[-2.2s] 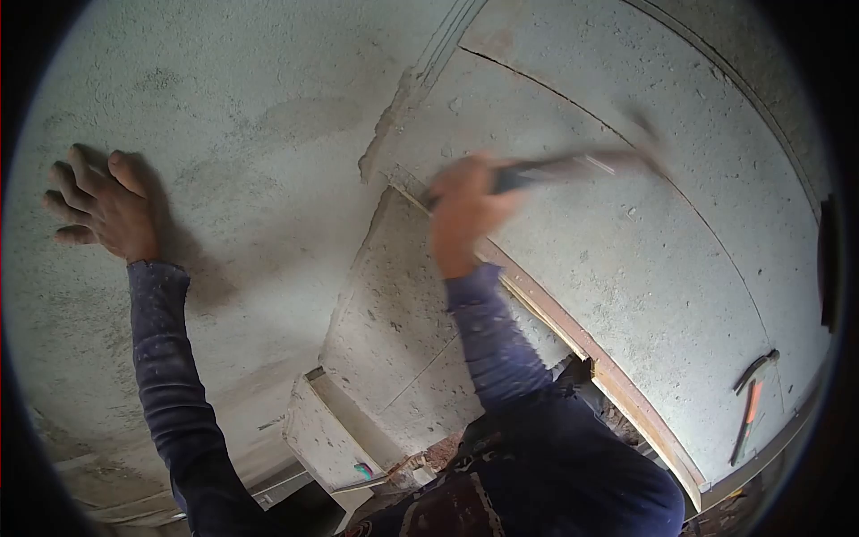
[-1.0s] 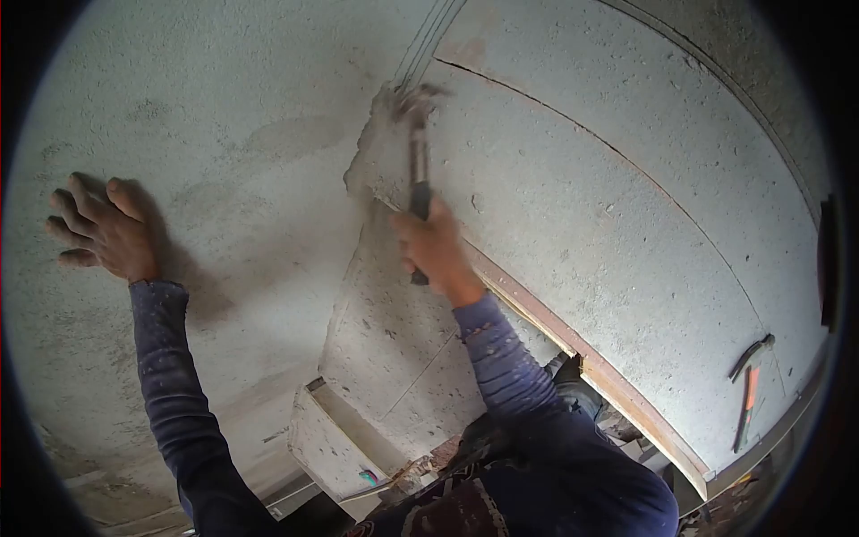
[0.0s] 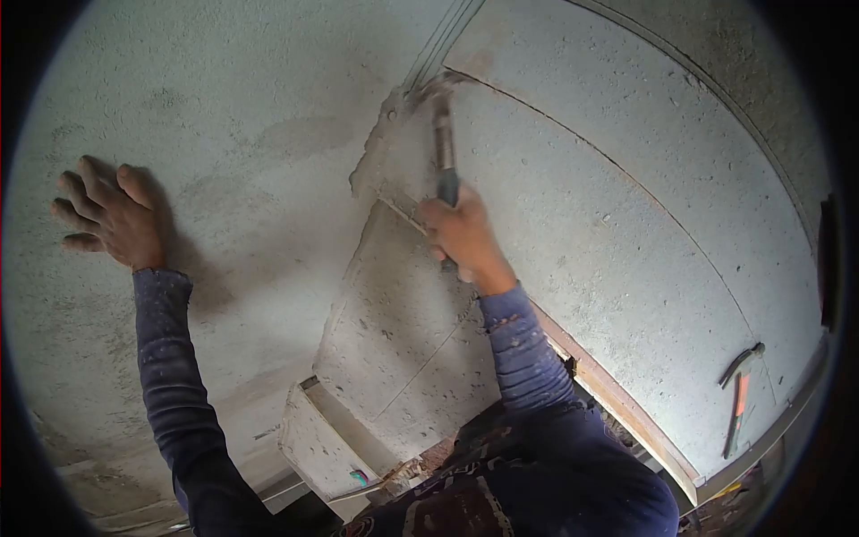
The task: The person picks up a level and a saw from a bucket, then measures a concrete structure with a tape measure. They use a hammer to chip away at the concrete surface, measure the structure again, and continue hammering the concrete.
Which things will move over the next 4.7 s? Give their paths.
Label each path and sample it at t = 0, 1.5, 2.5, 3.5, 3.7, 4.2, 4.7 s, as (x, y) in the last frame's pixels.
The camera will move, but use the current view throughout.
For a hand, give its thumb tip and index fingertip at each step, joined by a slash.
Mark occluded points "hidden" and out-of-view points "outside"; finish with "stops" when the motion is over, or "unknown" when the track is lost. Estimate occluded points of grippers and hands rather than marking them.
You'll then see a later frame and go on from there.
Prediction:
steel claw hammer with dark grip: (446, 154) (437, 161) (431, 171) (421, 193) (591, 186) (552, 202) (553, 212)
right hand: (431, 201)/(437, 196) (423, 206)/(429, 203) (414, 216)/(422, 209) (394, 232)/(404, 231) (485, 177)/(493, 188) (439, 194)/(447, 203) (442, 199)/(453, 203)

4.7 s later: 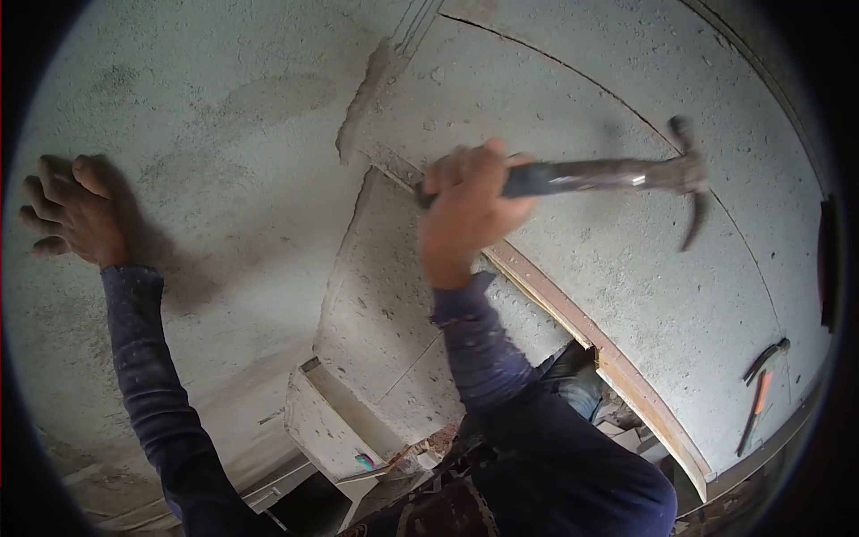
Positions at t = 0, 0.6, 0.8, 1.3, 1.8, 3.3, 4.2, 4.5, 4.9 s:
steel claw hammer with dark grip: (580, 176) (368, 183) (467, 105) (507, 85) (477, 74) (590, 47) (456, 91) (507, 90) (645, 132)
right hand: (442, 159)/(456, 163) (373, 214)/(384, 213) (427, 164)/(438, 166) (461, 159)/(476, 149) (442, 126)/(453, 123) (519, 86)/(532, 90) (427, 140)/(437, 139) (453, 108)/(467, 107) (542, 65)/(552, 75)

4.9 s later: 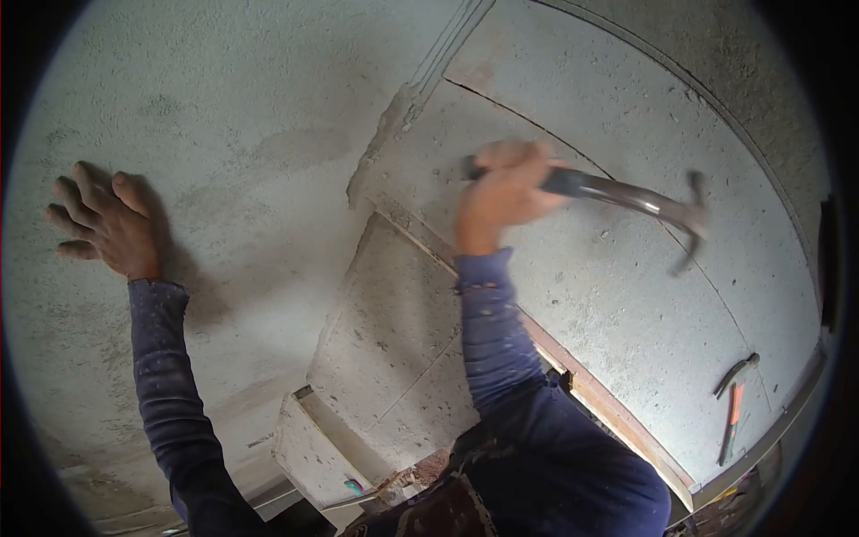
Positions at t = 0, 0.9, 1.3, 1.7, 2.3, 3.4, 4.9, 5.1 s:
steel claw hammer with dark grip: (607, 192) (613, 141) (490, 167) (425, 192) (530, 154) (458, 186) (420, 199) (375, 208)
right hand: (526, 140)/(534, 146) (511, 145)/(519, 151) (454, 217)/(461, 212) (393, 245)/(399, 236) (463, 193)/(470, 193) (406, 193)/(417, 191) (379, 242)/(382, 240) (373, 238)/(381, 235)

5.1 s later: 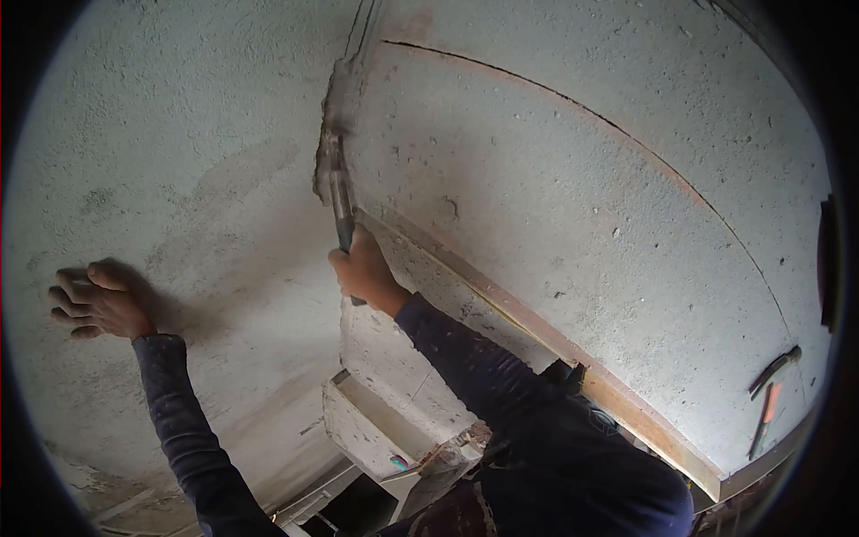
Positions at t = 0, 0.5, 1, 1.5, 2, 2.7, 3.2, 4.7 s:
steel claw hammer with dark grip: (342, 204) (351, 210) (354, 221) (381, 272) (454, 430) (515, 456) (634, 397) hidden
right hand: (346, 238)/(355, 230) (353, 238)/(361, 235) (348, 278)/(351, 267) (385, 325)/(391, 313) (466, 469)/(472, 445) (528, 482)/(545, 469) (595, 446)/(615, 437) unknown

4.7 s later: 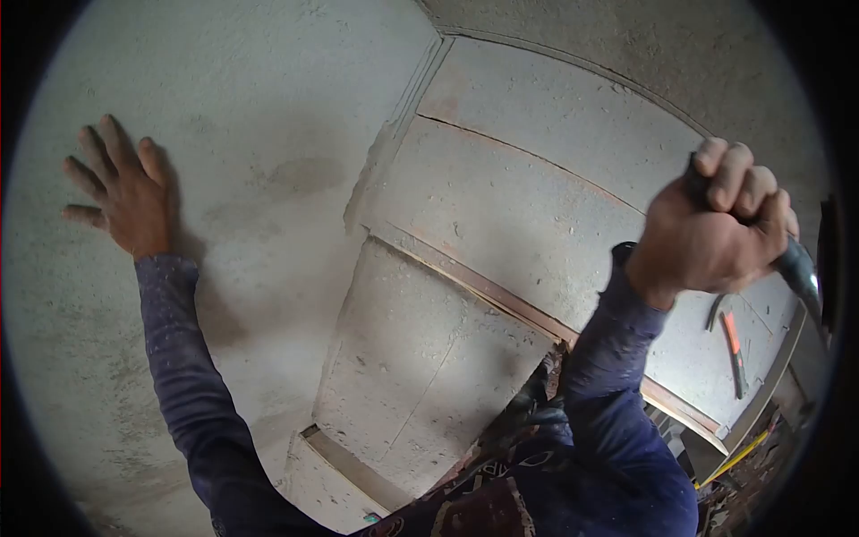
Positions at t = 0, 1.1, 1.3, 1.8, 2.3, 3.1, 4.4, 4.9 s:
steel claw hammer with dark grip: (809, 293) (622, 118) (700, 209) (742, 170) (624, 121) (632, 199) (415, 179) (398, 176)
right hand: (760, 183)/(743, 193) (567, 159)/(570, 160) (605, 126)/(598, 134) (653, 130)/(652, 136) (570, 164)/(569, 163) (539, 143)/(540, 150) (415, 214)/(418, 214) (420, 201)/(424, 204)

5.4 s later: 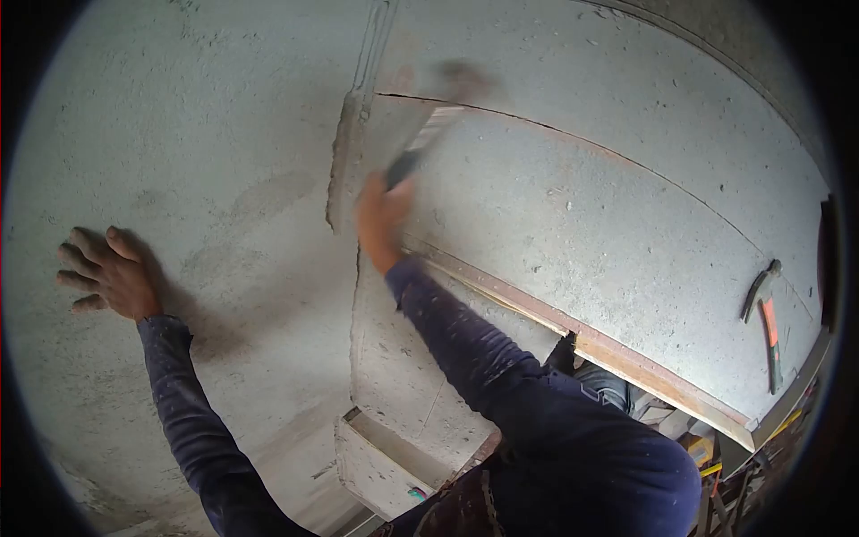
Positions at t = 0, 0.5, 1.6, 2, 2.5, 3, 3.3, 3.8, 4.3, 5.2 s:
steel claw hammer with dark grip: (417, 146) (470, 146) (357, 173) (487, 88) (408, 120) (427, 110) (391, 132) (395, 135) (377, 172) (360, 206)
right hand: (389, 165)/(396, 163) (426, 149)/(431, 149) (367, 196)/(375, 193) (396, 130)/(407, 129) (382, 153)/(394, 142) (387, 158)/(397, 159) (381, 201)/(395, 196) (391, 194)/(399, 193) (382, 221)/(388, 217) (367, 226)/(380, 222)

